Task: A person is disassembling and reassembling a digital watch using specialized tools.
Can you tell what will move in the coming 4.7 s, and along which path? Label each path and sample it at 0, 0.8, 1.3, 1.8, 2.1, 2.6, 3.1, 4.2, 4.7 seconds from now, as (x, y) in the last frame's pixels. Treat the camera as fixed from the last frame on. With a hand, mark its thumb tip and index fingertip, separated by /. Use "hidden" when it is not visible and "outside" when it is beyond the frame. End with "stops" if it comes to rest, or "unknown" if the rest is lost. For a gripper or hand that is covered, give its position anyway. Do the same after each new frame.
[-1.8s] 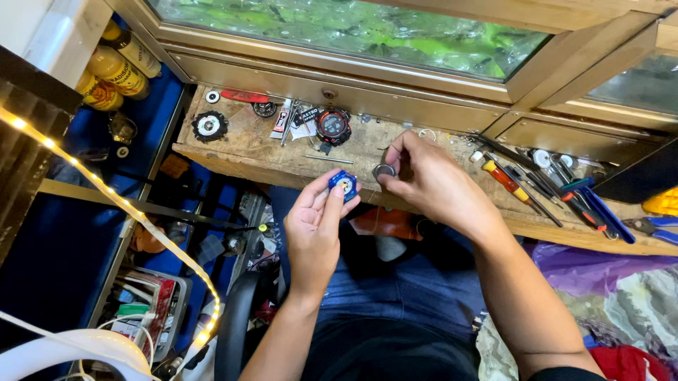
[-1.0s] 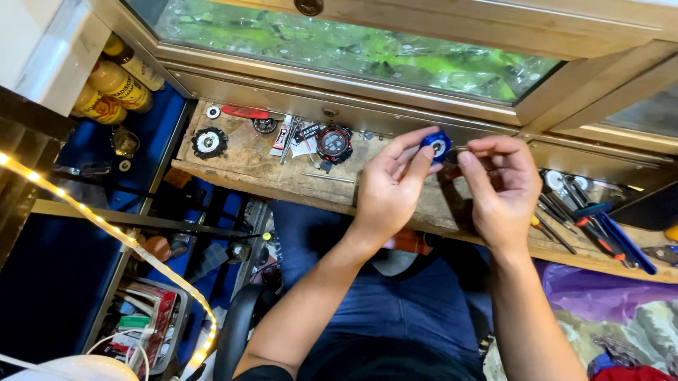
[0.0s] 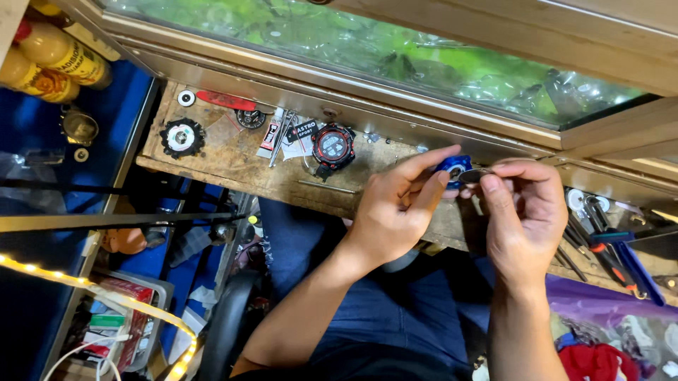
round metal watch back cover: (474, 176) (472, 177) (461, 182) stops
left hand: (448, 176)/(459, 150) (450, 176)/(460, 149) (450, 174)/(464, 149) (448, 178)/(465, 153) (453, 181)/(465, 155) (460, 194)/(467, 156) (455, 189)/(466, 159) (455, 189)/(464, 159) (460, 188)/(461, 167)
right hand: (488, 177)/(503, 173) (488, 176)/(501, 173) (479, 182)/(487, 176) (476, 183)/(485, 177) (476, 182)/(483, 175) (475, 179)/(484, 172) (471, 185)/(485, 169) (470, 184)/(479, 168) (475, 184)/(480, 169)

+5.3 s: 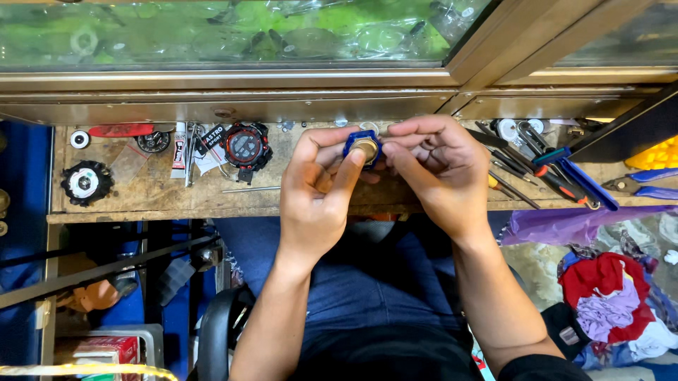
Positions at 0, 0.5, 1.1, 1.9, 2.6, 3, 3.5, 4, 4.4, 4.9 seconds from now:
blue watch case: (362, 147) (361, 154) (335, 182) (346, 186) (345, 181) stops
round metal watch back cover: (363, 149) (362, 157) (336, 184) (346, 187) (345, 182) (347, 182) (342, 183) stops
left hand: (359, 155)/(354, 137) (362, 164)/(357, 148) (334, 191)/(332, 166) (350, 186)/(334, 173) (354, 191)/(345, 184) (357, 200)/(345, 185) (353, 198)/(341, 185) stops
right hand: (390, 147)/(396, 131) (381, 150)/(384, 137) (475, 178)/(484, 163) (454, 175)/(459, 162) (396, 165)/(401, 158) (397, 163)/(402, 164) (356, 172)/(356, 165) (348, 175)/(349, 165) (343, 174)/(344, 166) (346, 180)/(346, 170)

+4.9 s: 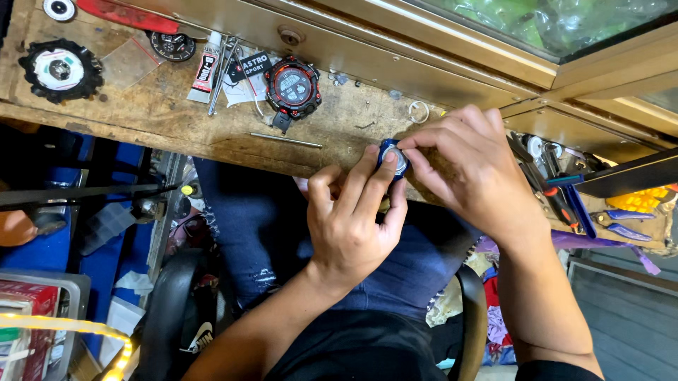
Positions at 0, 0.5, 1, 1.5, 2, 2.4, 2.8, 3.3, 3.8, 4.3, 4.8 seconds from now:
left hand: (398, 176)/(392, 158) (399, 177)/(393, 157) (399, 177)/(391, 158) (400, 178)/(393, 159) (399, 178)/(392, 159) (381, 184)/(391, 158) (376, 185)/(391, 158) stops
right hand: (404, 156)/(405, 145) (403, 155)/(404, 148) (405, 149)/(405, 143) (405, 149)/(404, 143) (410, 149)/(414, 139) (416, 159)/(428, 145) (408, 170)/(415, 149) (407, 169)/(415, 156) (415, 174)/(428, 147) (416, 170)/(419, 148) (416, 170)/(415, 149)

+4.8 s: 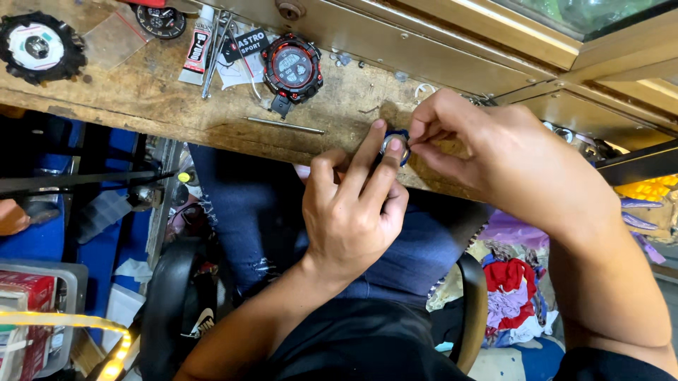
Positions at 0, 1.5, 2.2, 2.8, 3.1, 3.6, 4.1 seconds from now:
right hand: (421, 156)/(421, 134) (417, 158)/(419, 106) (416, 155)/(402, 93) (425, 134)/(403, 129) (418, 144)/(408, 141) (414, 160)/(419, 146) (413, 161)/(405, 148)

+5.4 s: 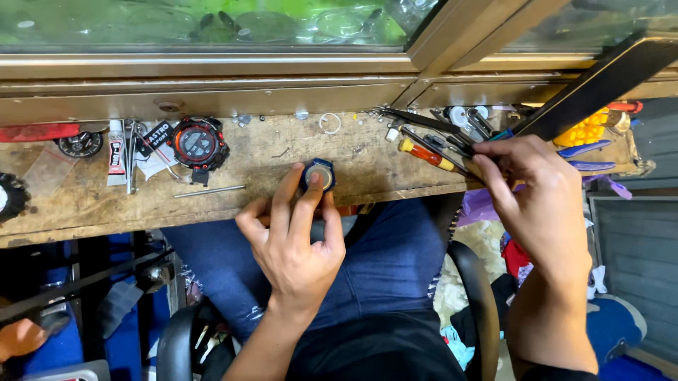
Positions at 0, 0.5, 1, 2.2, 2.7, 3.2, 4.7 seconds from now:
small black precision screwdriver: (439, 147) (439, 147) (446, 145) (388, 156) (358, 159) (357, 160) (341, 167)
right hand: (477, 158)/(477, 158) (477, 157)/(478, 154) (466, 157)/(474, 150) (387, 161)/(380, 138) (358, 162)/(357, 153) (353, 162)/(354, 154) (344, 173)/(360, 172)

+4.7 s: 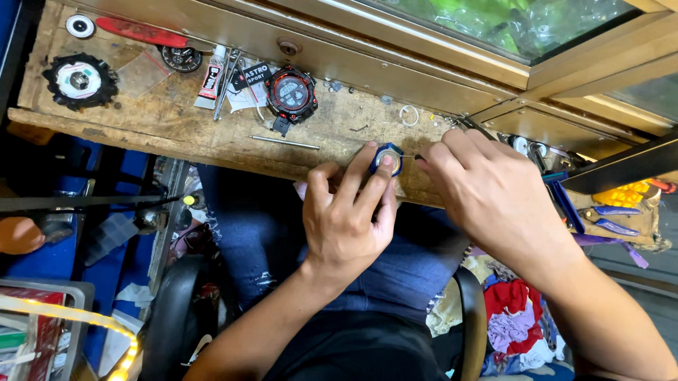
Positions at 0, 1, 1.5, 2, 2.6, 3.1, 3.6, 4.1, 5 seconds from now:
small black precision screwdriver: (417, 157) (406, 154) (411, 154) (415, 153) (409, 155) (409, 155) (409, 155) (410, 154) (466, 127)
right hand: (425, 162)/(439, 165) (408, 150)/(448, 154) (418, 154)/(452, 159) (426, 152)/(441, 148) (434, 156)/(451, 160) (417, 152)/(438, 151) (405, 161)/(450, 160) (410, 142)/(445, 160) (456, 147)/(457, 135)

